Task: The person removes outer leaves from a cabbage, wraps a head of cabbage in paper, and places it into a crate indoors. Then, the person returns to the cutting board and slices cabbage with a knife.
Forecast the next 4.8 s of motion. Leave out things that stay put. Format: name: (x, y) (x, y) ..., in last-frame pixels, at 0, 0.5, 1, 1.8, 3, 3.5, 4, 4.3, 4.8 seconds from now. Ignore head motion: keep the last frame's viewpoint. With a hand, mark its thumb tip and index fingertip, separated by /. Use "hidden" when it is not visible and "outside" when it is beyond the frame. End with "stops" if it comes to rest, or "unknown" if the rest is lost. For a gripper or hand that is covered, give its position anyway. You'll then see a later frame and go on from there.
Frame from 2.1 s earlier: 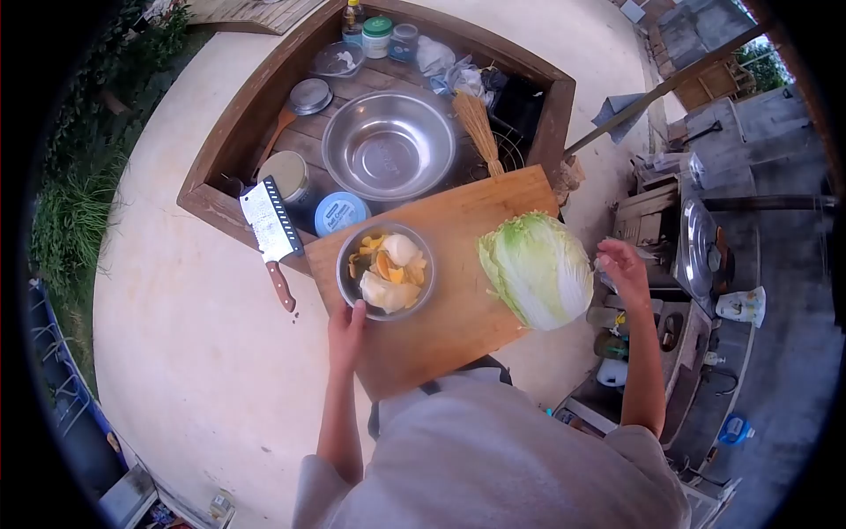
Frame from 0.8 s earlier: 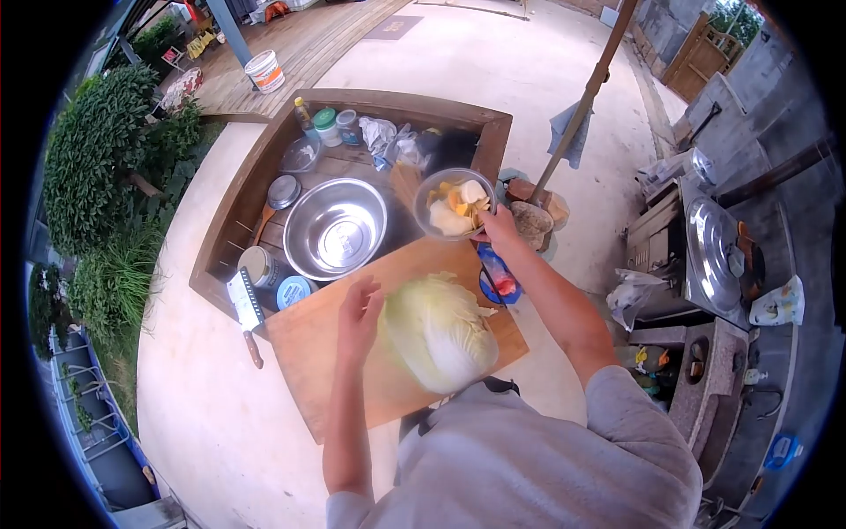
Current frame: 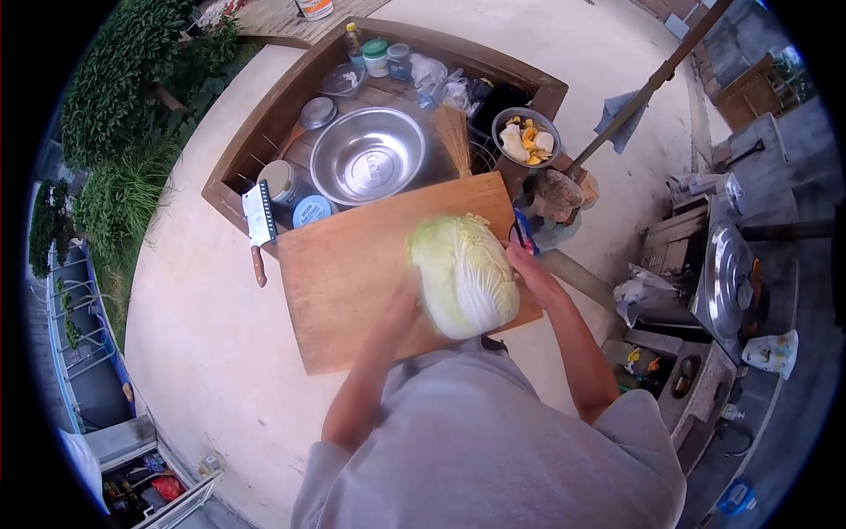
napa cabbage head: (464, 275) (392, 271) (372, 300) (447, 276) (417, 288) (425, 289) (452, 275) (468, 273) (477, 282)
cabbage leaf: hidden hidden hidden (340, 288) (329, 278) (307, 300) stops
cabbage leaf: hidden hidden hidden hidden hidden hidden (371, 302) (374, 315) (327, 293)
left hand: (414, 269)/(428, 269) (357, 293)/(343, 252) (370, 334)/(339, 270) (327, 300)/(321, 289) (341, 257)/(328, 209) (392, 260)/(395, 239) (332, 290)/(332, 276) (337, 313)/(335, 302) (316, 255)/(327, 239)
right hand: (507, 248)/(495, 242) (436, 280)/(429, 241) (352, 327)/(376, 279) (481, 270)/(493, 238) (443, 278)/(429, 242) (464, 282)/(441, 247) (447, 253)/(459, 230) (478, 248)/(486, 227) (494, 265)/(499, 240)

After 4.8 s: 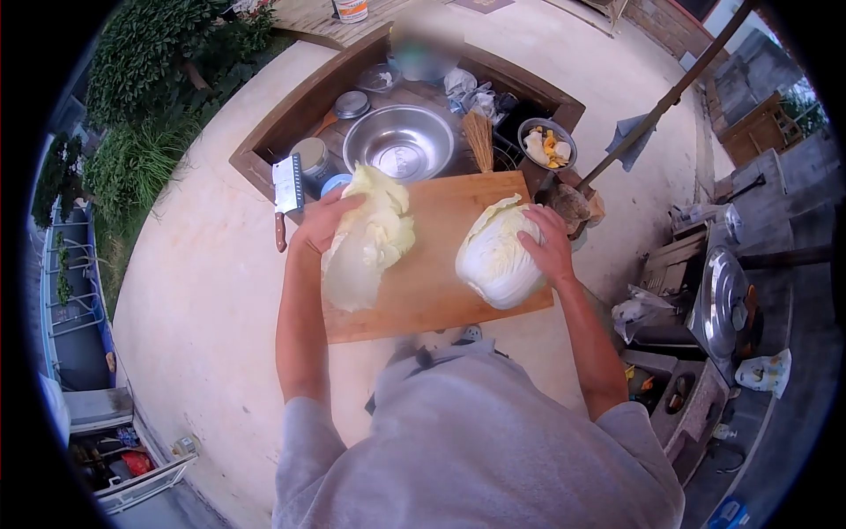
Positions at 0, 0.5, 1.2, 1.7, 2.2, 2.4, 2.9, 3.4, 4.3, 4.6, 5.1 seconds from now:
napa cabbage head: (502, 254) (503, 259) (516, 260) (516, 260) (524, 264) (529, 267) (520, 260) (511, 259) (497, 246) (482, 247) (482, 245)
cabbage leaf: (366, 241) (389, 235) (389, 235) (389, 235) (389, 235) (389, 235) (389, 235) hidden hidden hidden hidden
cabbage leaf: hidden hidden (465, 217) (465, 233) (463, 237) (467, 238) (473, 240) (399, 238) (384, 224) stops
left hand: (364, 201)/(374, 191) (477, 222)/(466, 208) (454, 234)/(448, 236) (455, 283)/(439, 247) (451, 286)/(443, 255) (456, 287)/(448, 255) (429, 277)/(425, 247) (372, 236)/(359, 224) (461, 263)/(454, 231) (461, 295)/(428, 242) (450, 265)/(445, 233)
right hand: (521, 236)/(527, 215) (514, 256)/(518, 228) (538, 254)/(543, 231) (539, 252)/(546, 231) (554, 262)/(559, 239) (561, 267)/(564, 242) (548, 256)/(558, 235) (536, 252)/(545, 230) (549, 233)/(545, 217) (516, 232)/(510, 209) (485, 262)/(511, 224)

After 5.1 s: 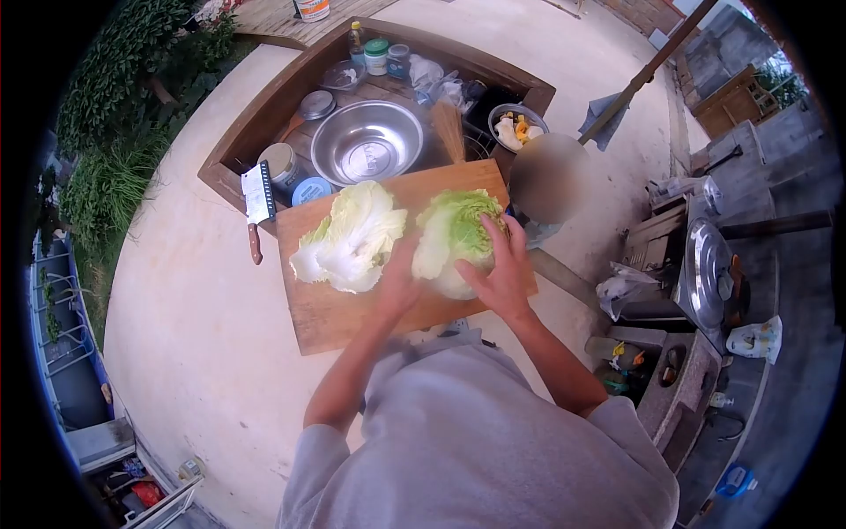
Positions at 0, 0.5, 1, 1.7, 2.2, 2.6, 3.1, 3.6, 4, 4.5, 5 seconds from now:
napa cabbage head: (460, 241) (468, 240) (492, 236) (479, 220) (482, 217) (508, 226) (507, 233) (498, 237) (473, 254) (496, 250) (504, 245)
cabbage leaf: hidden (396, 237) (378, 237) (372, 229) (377, 239) (375, 241) (371, 232) (352, 223) stops
cabbage leaf: hidden hidden hidden hidden hidden hidden hidden hidden hidden (456, 236) (426, 268)
left hand: (429, 264)/(420, 232) (381, 241)/(380, 235) (376, 259)/(363, 251) (437, 239)/(436, 219) (453, 260)/(445, 226) (459, 276)/(451, 243) (432, 286)/(447, 262) (329, 283)/(339, 260) (458, 240)/(451, 200) (464, 239)/(466, 218) (405, 250)/(412, 226)
right hand: (464, 259)/(489, 218) (475, 252)/(501, 209) (522, 232)/(539, 205) (496, 205)/(516, 181) (506, 197)/(522, 178) (548, 213)/(553, 200) (551, 224)/(557, 205) (532, 232)/(538, 199) (487, 272)/(474, 221) (508, 239)/(525, 208) (515, 216)/(537, 194)

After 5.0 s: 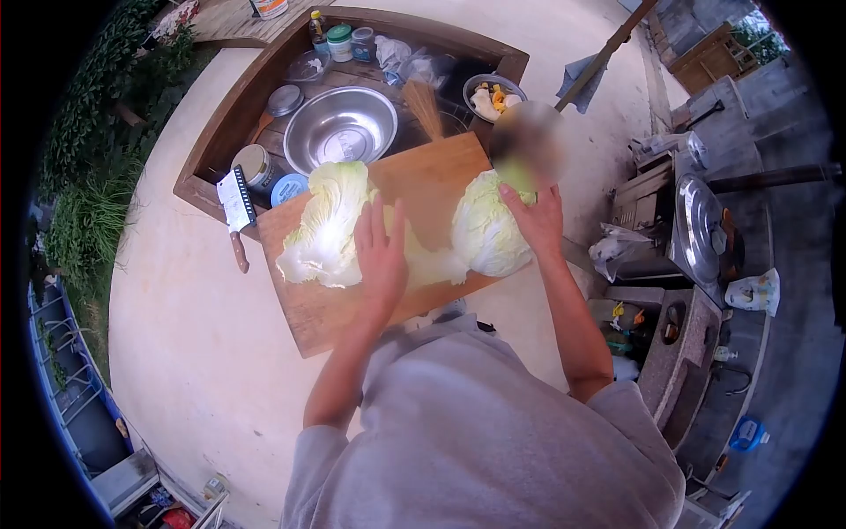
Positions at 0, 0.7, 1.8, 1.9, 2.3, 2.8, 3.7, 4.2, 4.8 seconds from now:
napa cabbage head: (496, 221) (522, 217) (487, 238) (492, 236) (480, 225) (451, 213) (476, 204) (472, 205) (491, 208)
cabbage leaf: (416, 254) (403, 234) (335, 218) stops
cabbage leaf: hidden hidden hidden hidden hidden hidden (389, 214) (390, 221) (388, 251)
left hand: (392, 238)/(397, 212) (456, 271)/(461, 248) (446, 257)/(427, 203) (471, 253)/(454, 194) (466, 252)/(438, 197) (443, 236)/(403, 196) (372, 226)/(365, 212) (380, 248)/(395, 259) (456, 261)/(447, 228)
right hand: (503, 190)/(524, 164) (559, 183)/(560, 175) (493, 230)/(504, 181) (502, 223)/(525, 180) (500, 204)/(510, 178) (470, 192)/(475, 159) (507, 195)/(506, 161) (477, 196)/(508, 161) (515, 194)/(540, 170)

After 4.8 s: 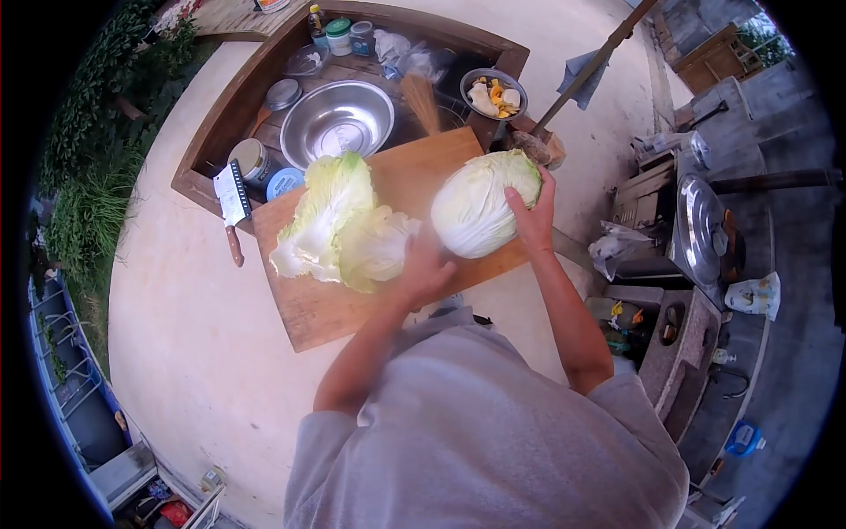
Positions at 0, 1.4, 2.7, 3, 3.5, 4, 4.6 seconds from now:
napa cabbage head: (484, 204) (470, 208) (486, 227) (497, 232) (487, 235) (507, 229) (525, 226)
cabbage leaf: (379, 246) (328, 214) (290, 248) stops
left hand: (448, 258)/(440, 224) (310, 262)/(325, 243) (473, 243)/(473, 178) (469, 233)/(472, 197) (390, 194)/(392, 159) (445, 264)/(447, 233) (439, 247)/(459, 226)
right hand: (508, 190)/(535, 166) (487, 201)/(503, 156) (514, 246)/(514, 208) (489, 247)/(519, 207) (489, 252)/(514, 200) (529, 224)/(550, 192) (562, 219)/(573, 199)

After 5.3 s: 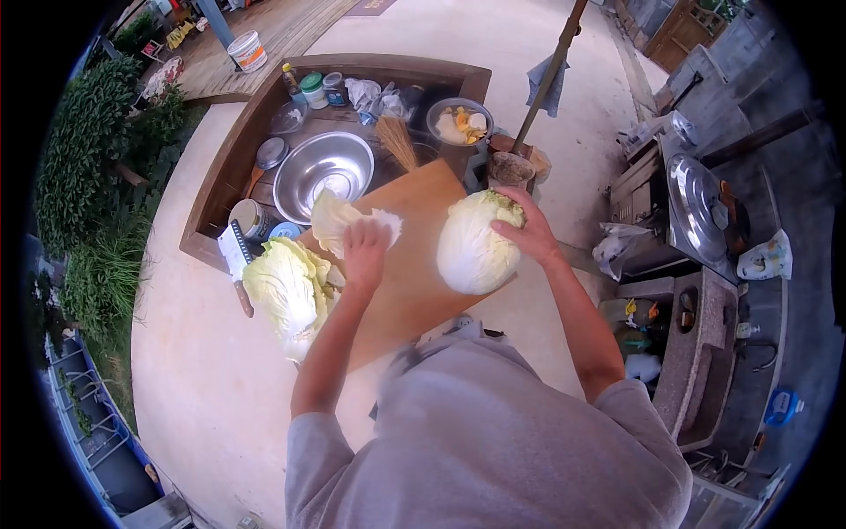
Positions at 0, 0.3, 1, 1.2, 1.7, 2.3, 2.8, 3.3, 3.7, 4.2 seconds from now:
napa cabbage head: (481, 242) (452, 257) (395, 262) (380, 263) (391, 252) (398, 270) (404, 273) (380, 276) (381, 280) (394, 289)
cabbage leaf: (352, 226) (334, 229) stops
cabbage leaf: hidden hidden hidden hidden hidden (456, 217) (461, 202) (458, 209) (439, 203) (388, 213)
left hand: (374, 252)/(386, 227) (410, 258)/(403, 221) (379, 267)/(358, 247) (376, 266)/(338, 253) (385, 263)/(353, 227) (390, 288)/(348, 250) (395, 294)/(350, 259) (360, 301)/(321, 276) (362, 305)/(323, 273) (383, 324)/(353, 283)
right hand: (493, 228)/(499, 190) (449, 266)/(451, 211) (398, 246)/(401, 211) (367, 251)/(360, 215) (403, 203)/(397, 190) (487, 177)/(493, 175) (460, 262)/(433, 243) (430, 256)/(418, 245) (431, 257)/(425, 256) (434, 249)/(429, 253)

